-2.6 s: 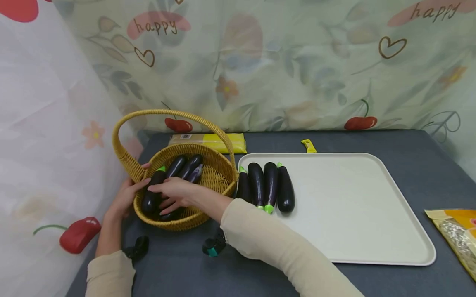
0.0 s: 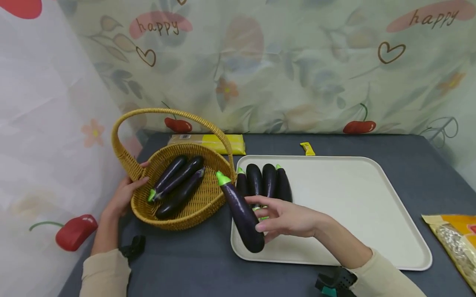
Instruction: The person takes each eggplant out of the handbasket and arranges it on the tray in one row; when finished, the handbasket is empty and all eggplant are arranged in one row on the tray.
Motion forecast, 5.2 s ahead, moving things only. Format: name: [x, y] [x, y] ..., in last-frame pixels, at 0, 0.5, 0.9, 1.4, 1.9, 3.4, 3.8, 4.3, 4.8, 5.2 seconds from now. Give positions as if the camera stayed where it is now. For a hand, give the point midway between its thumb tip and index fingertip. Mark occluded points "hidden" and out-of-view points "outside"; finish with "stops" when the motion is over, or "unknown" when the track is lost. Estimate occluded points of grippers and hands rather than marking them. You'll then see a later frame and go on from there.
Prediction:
dark eggplant with green stem: [242, 214] [282, 189] [297, 178] [301, 183] [300, 188] stops
right hand: [249, 210] [285, 189] [299, 177] [304, 181] [302, 183] [304, 182] [313, 176] [290, 171] [237, 180] [205, 177]

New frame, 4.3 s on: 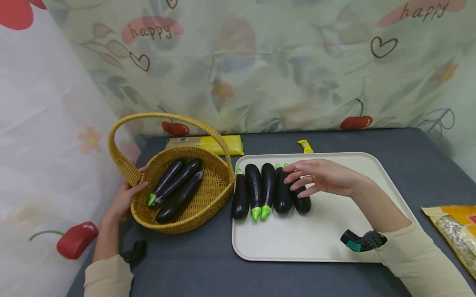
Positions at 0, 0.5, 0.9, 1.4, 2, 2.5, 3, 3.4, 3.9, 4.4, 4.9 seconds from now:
long eggplant with purple stem: [180, 199] [180, 199] [180, 199] [180, 199] [180, 199] [181, 199] [181, 198] [181, 198] [183, 194] [176, 183] [175, 195]
right hand: [288, 170] [235, 182] [203, 180] [196, 174] [201, 169] [198, 170] [192, 173] [190, 174] [189, 171] [187, 158] [184, 166]

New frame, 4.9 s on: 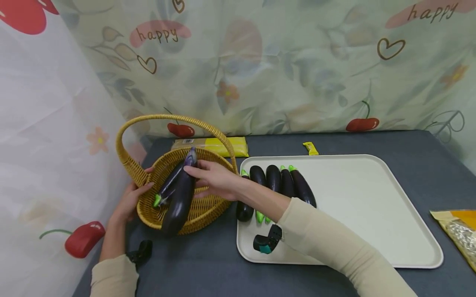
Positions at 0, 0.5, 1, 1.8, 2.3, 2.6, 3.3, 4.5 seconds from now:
long eggplant with purple stem: [181, 196] [216, 218] [271, 217] [326, 194] [321, 189] [319, 191] [325, 191] [319, 189]
right hand: [190, 167] [214, 188] [261, 189] [314, 173] [310, 170] [307, 173] [309, 172] [316, 166]

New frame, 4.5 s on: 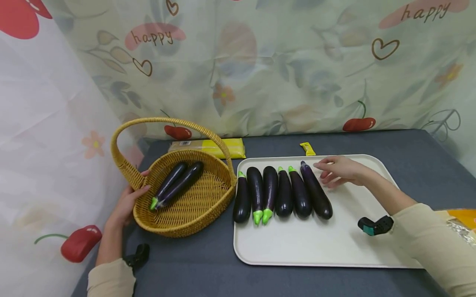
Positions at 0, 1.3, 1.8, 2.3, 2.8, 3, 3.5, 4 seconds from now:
right hand: [312, 166] [240, 181] [203, 182] [197, 171] [197, 171] [195, 172] [192, 172] [186, 176]

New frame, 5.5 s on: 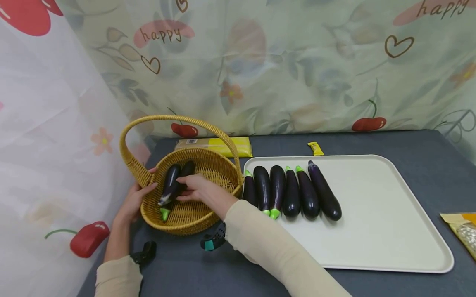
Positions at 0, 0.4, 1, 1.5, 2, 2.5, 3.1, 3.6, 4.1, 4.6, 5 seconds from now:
long eggplant with purple stem: [178, 183] [179, 181] [185, 180] [191, 184] [211, 200] [243, 214] [297, 206] [338, 182] [343, 186] stops
right hand: [184, 178] [184, 177] [193, 169] [198, 173] [215, 184] [244, 198] [296, 190] [337, 171] [340, 176] [335, 179] [335, 181]

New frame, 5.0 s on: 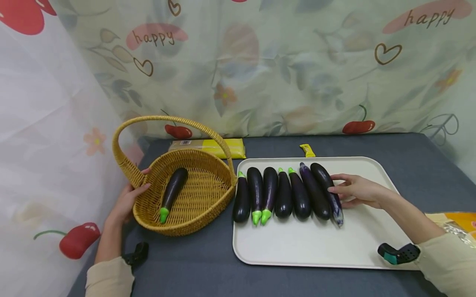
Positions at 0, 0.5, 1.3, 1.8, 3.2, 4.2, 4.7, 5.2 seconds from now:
right hand: [325, 182] [326, 180] [323, 180] [328, 174] [270, 178] [203, 188] [189, 177] [182, 181]

